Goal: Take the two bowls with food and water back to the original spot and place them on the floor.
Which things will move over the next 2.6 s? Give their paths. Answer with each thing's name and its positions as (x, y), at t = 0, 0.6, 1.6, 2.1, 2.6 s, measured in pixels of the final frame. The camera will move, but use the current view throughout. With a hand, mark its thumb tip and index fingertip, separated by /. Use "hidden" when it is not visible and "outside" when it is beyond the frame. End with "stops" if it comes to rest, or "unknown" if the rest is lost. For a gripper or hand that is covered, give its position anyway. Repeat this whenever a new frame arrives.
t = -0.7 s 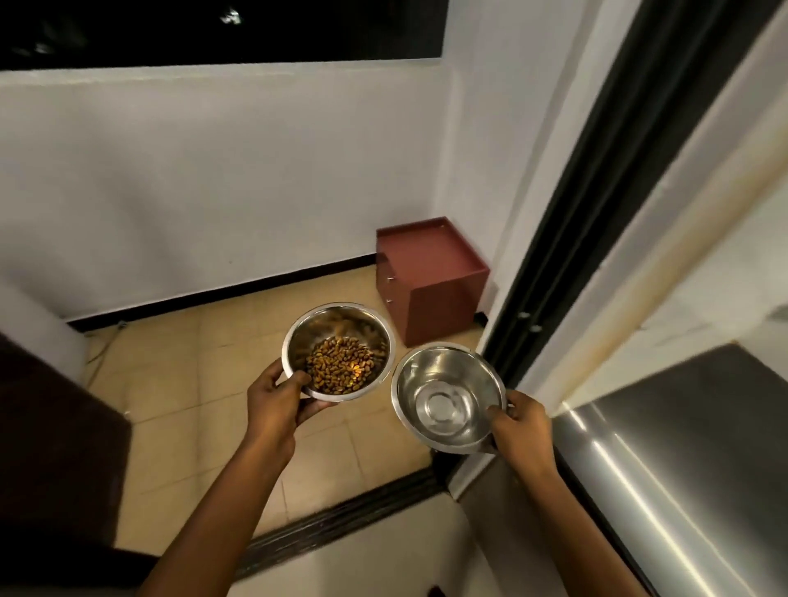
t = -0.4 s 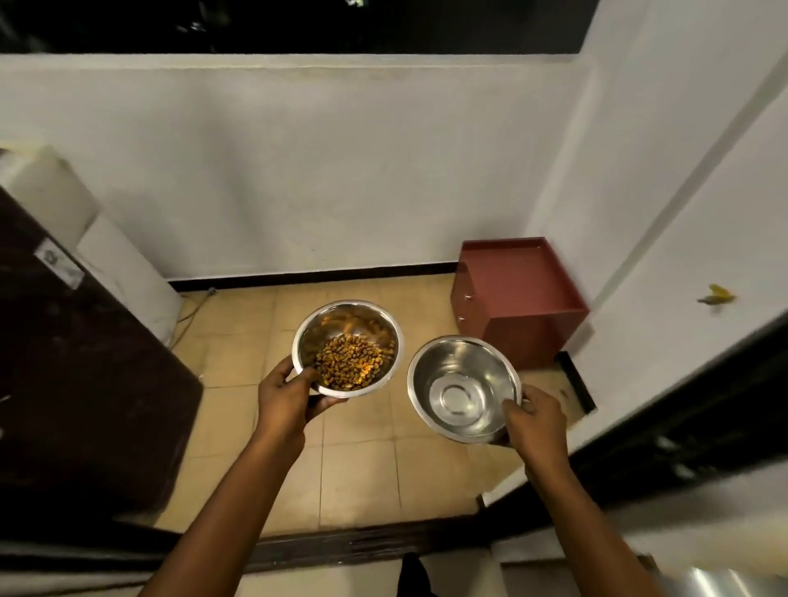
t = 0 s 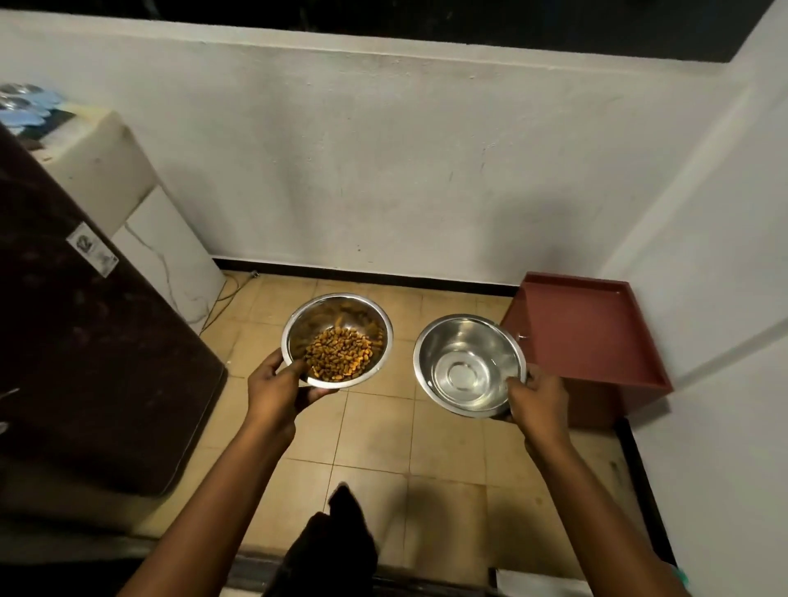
steel bowl of kibble: (337, 341) (352, 235) (366, 298) (367, 306) (365, 309)
steel bowl of water: (469, 366) (438, 249) (409, 307) (409, 313) (408, 315)
left hand: (310, 372)/(306, 348) (340, 250)/(329, 238) (363, 305)/(354, 299) (364, 310)/(356, 308) (360, 314)/(346, 318)
right hand: (511, 386)/(500, 376) (462, 257)/(459, 255) (422, 312)/(423, 306) (418, 319)/(420, 313) (416, 319)/(421, 317)

